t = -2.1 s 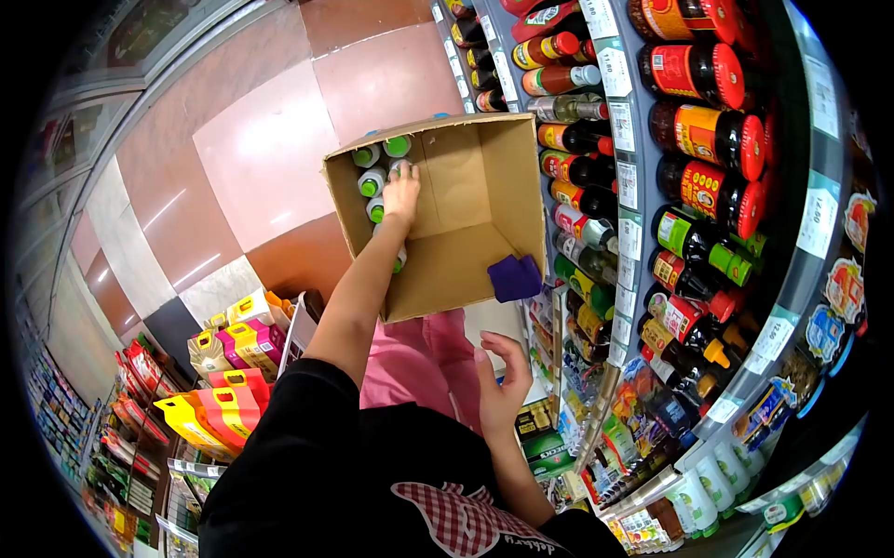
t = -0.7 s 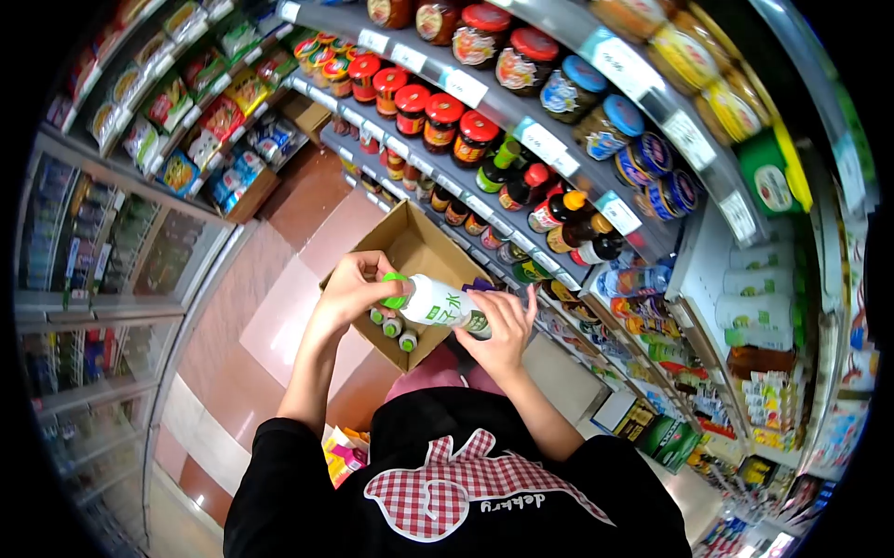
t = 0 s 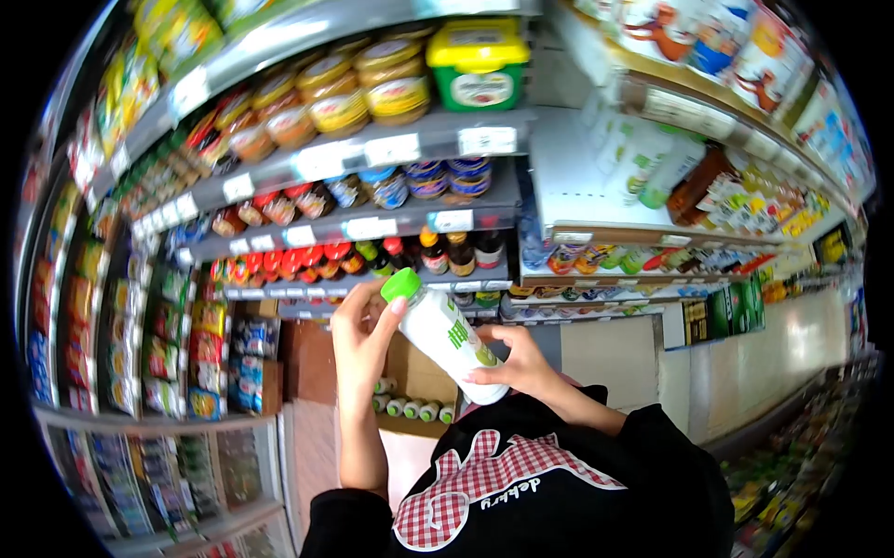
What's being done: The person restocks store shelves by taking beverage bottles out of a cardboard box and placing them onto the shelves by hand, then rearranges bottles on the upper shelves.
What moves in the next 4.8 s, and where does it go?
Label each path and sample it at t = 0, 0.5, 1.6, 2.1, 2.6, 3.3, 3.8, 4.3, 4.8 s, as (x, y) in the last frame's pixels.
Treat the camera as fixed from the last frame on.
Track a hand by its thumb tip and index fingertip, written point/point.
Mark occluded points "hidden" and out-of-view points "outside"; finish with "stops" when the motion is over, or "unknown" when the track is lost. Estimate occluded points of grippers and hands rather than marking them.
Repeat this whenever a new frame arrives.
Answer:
white coconut water bottle with green lettering: (446, 336) (644, 242) (699, 224) (694, 218) (703, 223) (670, 177) (658, 169) (653, 167) (645, 168)
white coconut water bottle with green lettering: (636, 165) (636, 165) (633, 158) (632, 154) (629, 149) stops
left hand: (399, 300)/(392, 284) (566, 294)/(567, 267) (635, 193)/(615, 174) (632, 190)/(616, 172) (628, 182)/(611, 166) (614, 194)/(619, 165) (624, 215)/(621, 187) (635, 216)/(629, 189) (627, 217)/(624, 192)
right hand: (466, 380)/(464, 345) (609, 295)/(616, 259) (665, 243)/(687, 238) (659, 240)/(683, 233) (667, 242)/(688, 236) (641, 198)/(671, 193) (632, 195)/(661, 187) (641, 213)/(659, 183) (632, 210)/(655, 189)

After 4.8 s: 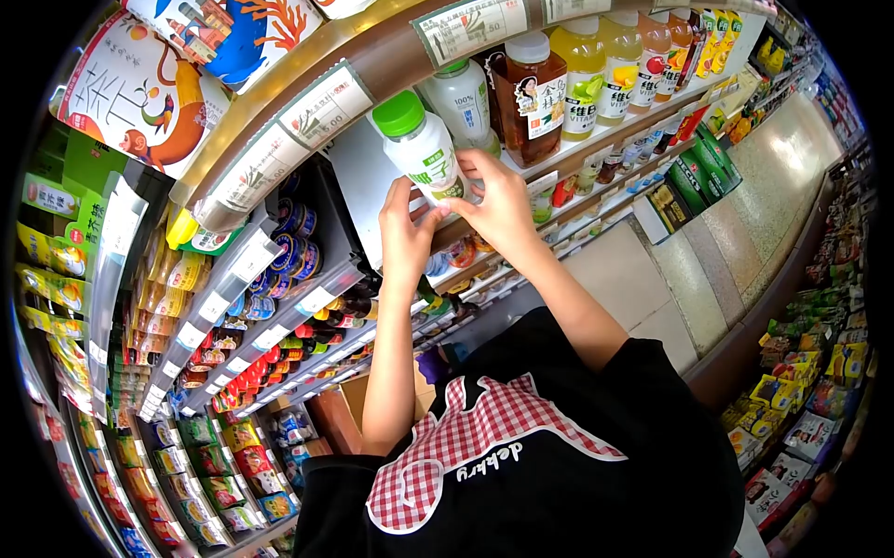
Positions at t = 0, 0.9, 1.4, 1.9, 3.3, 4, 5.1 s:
white coconut water bottle with green lettering: (420, 151) (444, 147) stops
pale '100%' bottle with green cap: (462, 107) (462, 107) (462, 107) (466, 120) (482, 125) stops
left hand: (447, 208)/(427, 184) (423, 268)/(403, 248) (424, 308)/(413, 289) (422, 317)/(412, 298) (425, 306)/(413, 287) unknown
right hand: (441, 201)/(456, 159) (428, 242)/(438, 228) (440, 84)/(467, 55) (436, 73)/(473, 70) (426, 23)/(441, 2) (419, 12)/outside (358, 334)/(342, 312)

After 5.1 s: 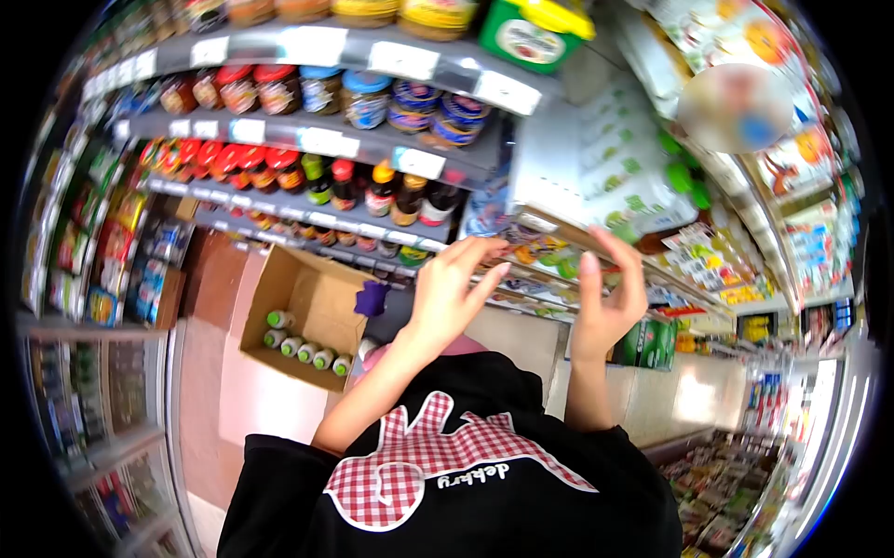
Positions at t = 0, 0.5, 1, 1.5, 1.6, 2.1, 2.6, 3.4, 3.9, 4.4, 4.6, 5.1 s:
white coconut water bottle with green lettering: (279, 319) (279, 319) (279, 319) (276, 318) (278, 317) (286, 312) (242, 305) (479, 303) (573, 220) (580, 127) (565, 115) (554, 115)
left hand: (500, 267)/(498, 245) (330, 312)/(322, 301) (289, 330)/(270, 324) (284, 327)/(274, 313) (282, 322)/(275, 313) (280, 320)/(271, 313) (223, 310)/(212, 281) (557, 274)/(536, 226) (580, 268)/(571, 238) (596, 140)/(588, 123) (579, 110)/(580, 91) (572, 107)/(555, 69)
right hand: (583, 255)/(595, 232) (301, 322)/(296, 304) (303, 363)/(297, 349) (343, 357)/(340, 349) (345, 358)/(342, 350) (335, 339)/(331, 326) (297, 345)/(294, 294) (441, 373)/(462, 320) (555, 289)/(567, 251) (626, 299)/(620, 277) (630, 307)/(623, 286) (634, 303)/(627, 283)

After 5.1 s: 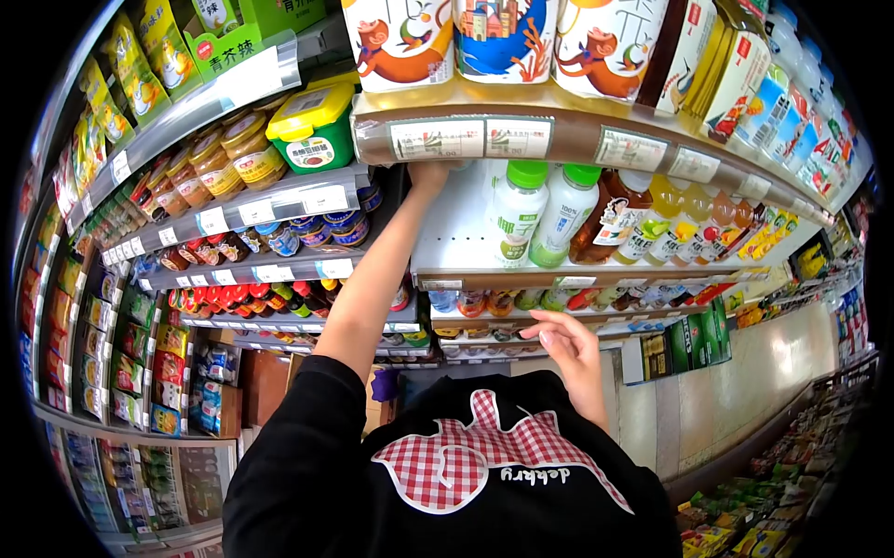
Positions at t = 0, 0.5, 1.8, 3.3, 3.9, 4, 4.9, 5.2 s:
left hand: (465, 151)/(436, 124) (455, 138)/(443, 123) (476, 137)/(465, 118) (439, 233)/(436, 210) (306, 363)/(305, 354) (303, 382)/(299, 374) (389, 450)/(386, 451) (393, 451)/(390, 453)
right hand: (540, 333)/(531, 312) (540, 327)/(533, 310) (531, 319)/(523, 303) (441, 318)/(433, 301) (310, 391)/(305, 374) (302, 408)/(296, 393) (327, 452)/(324, 446) (333, 454)/(331, 448)

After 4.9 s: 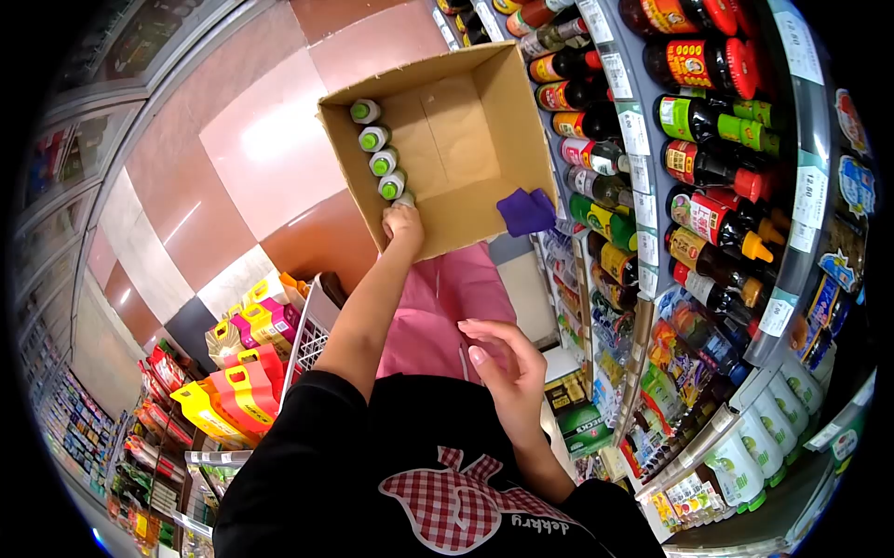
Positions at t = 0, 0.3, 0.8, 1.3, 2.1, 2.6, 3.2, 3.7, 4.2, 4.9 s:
white 'if' bottle with green cap: (402, 204) (403, 201) (414, 209) (622, 418) outside (750, 527) (770, 471) (777, 442) (792, 405) (799, 428)
left hand: (409, 225)/(401, 218) (406, 222)/(398, 216) (418, 214)/(408, 212) (530, 378)/(456, 348) unknown
right hand: (468, 349)/(469, 326) (465, 349)/(464, 325) (482, 350)/(479, 327) (517, 338)/(604, 285) outside/(728, 514) (731, 487)/(742, 479) (715, 483)/(725, 482) (711, 482)/(723, 479) (701, 490)/(714, 486) (731, 482)/(755, 467)

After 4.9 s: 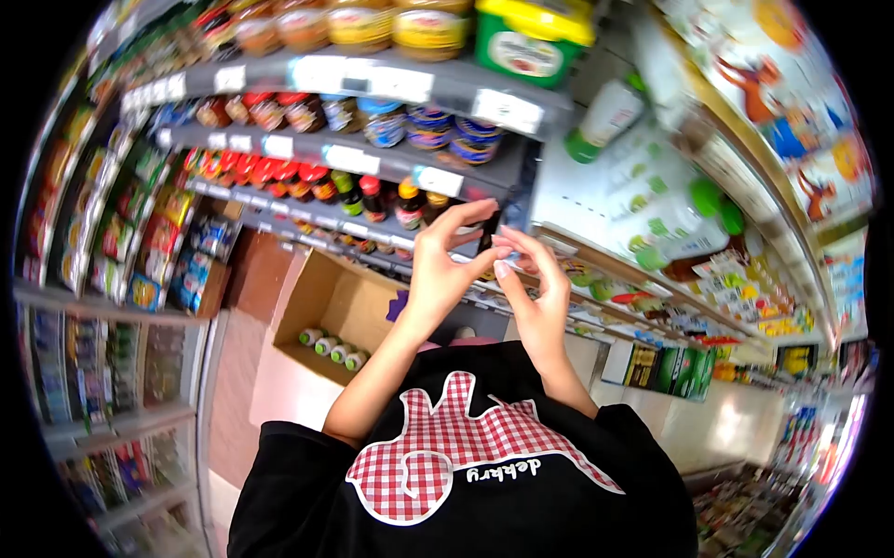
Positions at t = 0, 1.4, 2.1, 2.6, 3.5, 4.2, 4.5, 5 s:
white 'if' bottle with green cap: (356, 360) (354, 355) (347, 344) (280, 319) (593, 297) (619, 190) (607, 185) (602, 178)
left hand: (500, 249)/(490, 201) (354, 362)/(353, 363) (349, 351)/(338, 349) (285, 326)/(256, 316) (628, 304)/(609, 252) (552, 225)/(566, 192) (563, 224)/(565, 189) (578, 209)/(568, 181)
right hand: (495, 267)/(504, 230) (359, 378)/(356, 362) (358, 358)/(354, 339) (332, 343)/(326, 296) (517, 323)/(568, 286) (581, 196)/(613, 199) (574, 190)/(606, 195) (590, 241)/(612, 230)

